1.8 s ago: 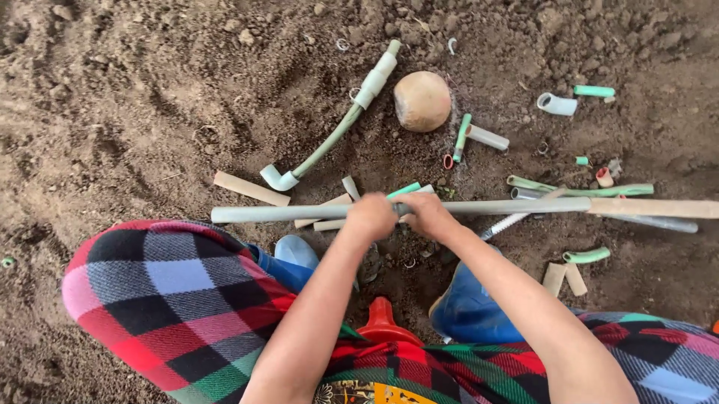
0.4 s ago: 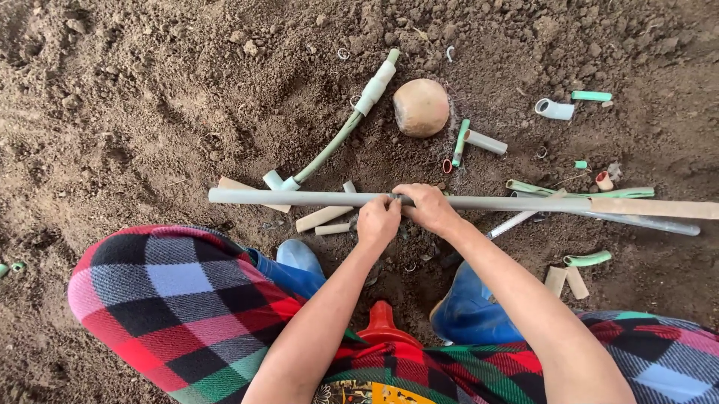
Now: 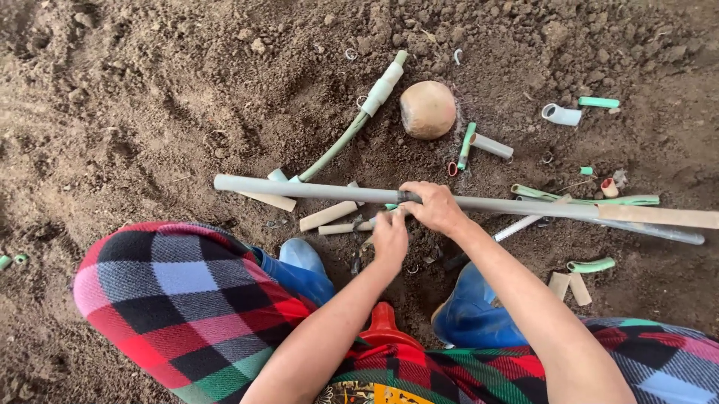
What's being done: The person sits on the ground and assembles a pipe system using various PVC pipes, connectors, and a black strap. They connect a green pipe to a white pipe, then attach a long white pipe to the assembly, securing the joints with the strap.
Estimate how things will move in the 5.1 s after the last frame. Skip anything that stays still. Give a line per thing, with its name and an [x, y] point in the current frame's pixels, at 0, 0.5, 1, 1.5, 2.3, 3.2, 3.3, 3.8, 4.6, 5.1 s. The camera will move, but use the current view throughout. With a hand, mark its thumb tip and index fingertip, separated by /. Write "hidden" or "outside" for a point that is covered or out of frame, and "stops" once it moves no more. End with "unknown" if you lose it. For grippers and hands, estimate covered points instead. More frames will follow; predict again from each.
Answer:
long grey and tan PVC pipe: [489, 204] [498, 209] [538, 211] [540, 208] [470, 185] [381, 195] [381, 196] [398, 201] [410, 201] [402, 201]
left hand: [395, 211]/[396, 217] [405, 203]/[400, 209] [410, 197]/[396, 202] [411, 192]/[397, 199] [306, 169]/[311, 179] [246, 176]/[242, 185] [255, 174]/[248, 185] [365, 179]/[357, 164] [399, 209]/[398, 190] [374, 169]/[374, 130]
right hand: [400, 207]/[398, 191] [406, 202]/[399, 191] [411, 192]/[404, 194] [641, 193]/[638, 231] [517, 180]/[509, 179] [426, 191]/[428, 193] [422, 193]/[426, 194] [422, 197]/[422, 203] [418, 198]/[421, 204] [409, 210]/[415, 220]

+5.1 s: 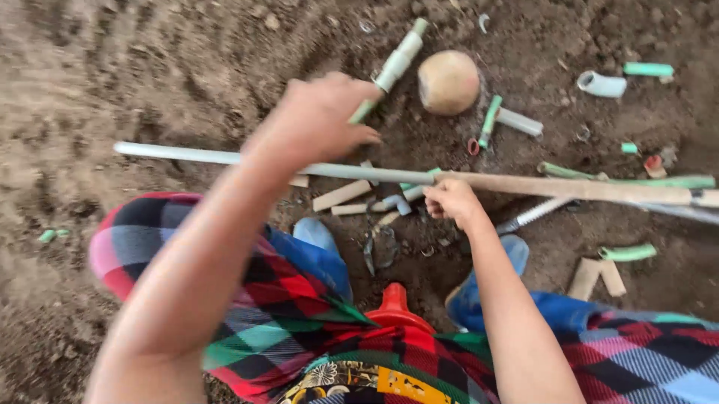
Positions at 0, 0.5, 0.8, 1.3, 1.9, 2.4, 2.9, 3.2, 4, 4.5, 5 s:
long grey and tan PVC pipe: [413, 177] [364, 170] stops
black rubber strap: [368, 254] [368, 254] [368, 254] [368, 254] [368, 254] [368, 254] [367, 240] [358, 237] [413, 134] [411, 121] [407, 115]
black rubber strip: [388, 247] [388, 247] [392, 245] [396, 188] [404, 125] [398, 130] hidden hidden hidden hidden hidden
left hand: [380, 142]/[381, 100] [347, 154]/[349, 110] [353, 157]/[349, 125] [373, 168]/[364, 142] [383, 103]/[385, 99] [367, 83]/[366, 74] [375, 85]/[373, 79] [385, 114]/[380, 101] [393, 136]/[401, 130] [394, 112]/[394, 106] [394, 111]/[394, 113]
right hand: [425, 189]/[432, 199] [407, 208]/[414, 212] [391, 222]/[406, 227] [390, 187]/[392, 183] [396, 148]/[401, 130] [384, 181]/[383, 176] [375, 249]/[370, 238] [362, 228]/[375, 238] [429, 136]/[438, 122] [433, 129]/[438, 116] [422, 127]/[427, 128]

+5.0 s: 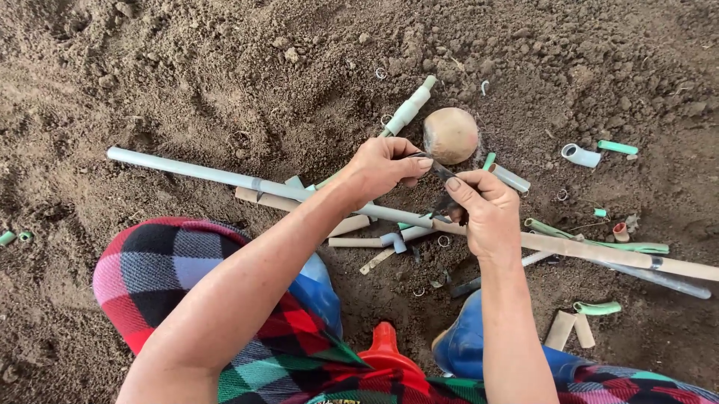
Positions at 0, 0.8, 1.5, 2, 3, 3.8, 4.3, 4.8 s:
black rubber strap: [442, 171] [433, 169] [429, 184] [413, 198] [409, 205] [453, 178] [458, 177] [458, 172]
left hand: [428, 165]/[425, 165] [411, 141]/[407, 138] [423, 175]/[426, 167] [416, 164]/[421, 156] [425, 187]/[427, 174] [433, 185]/[440, 173] [439, 181]/[446, 174] [434, 178]/[442, 170]
right hand: [449, 181]/[453, 182] [453, 190]/[454, 190] [424, 199]/[425, 176] [409, 200]/[409, 195] [413, 207]/[412, 193] [466, 174]/[468, 181] [474, 172]/[466, 183] [454, 182]/[454, 183]

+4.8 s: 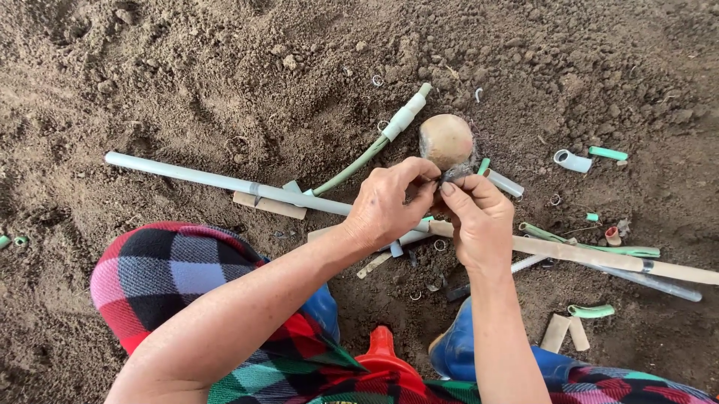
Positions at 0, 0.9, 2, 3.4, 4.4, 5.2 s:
black rubber strap: [452, 176] [446, 181] [449, 181] [446, 182] [445, 184] [429, 194]
right hand: [447, 186]/[448, 187] [440, 186]/[442, 192] [441, 192]/[444, 197] [431, 195]/[432, 201] [429, 198]/[432, 200] [423, 200]/[429, 204]

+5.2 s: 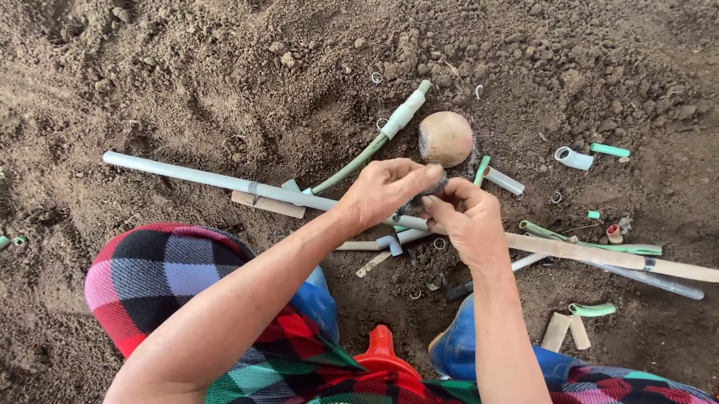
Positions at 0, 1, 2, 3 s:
black rubber strap: [429, 191] [416, 194] [441, 192] [445, 193]
left hand: [431, 173]/[431, 180] [422, 169]/[423, 149] [434, 183]/[436, 163] [432, 189]/[435, 178]
right hand: [424, 196]/[429, 200] [424, 196]/[428, 192] [456, 184]/[455, 185] [466, 181]/[462, 185]

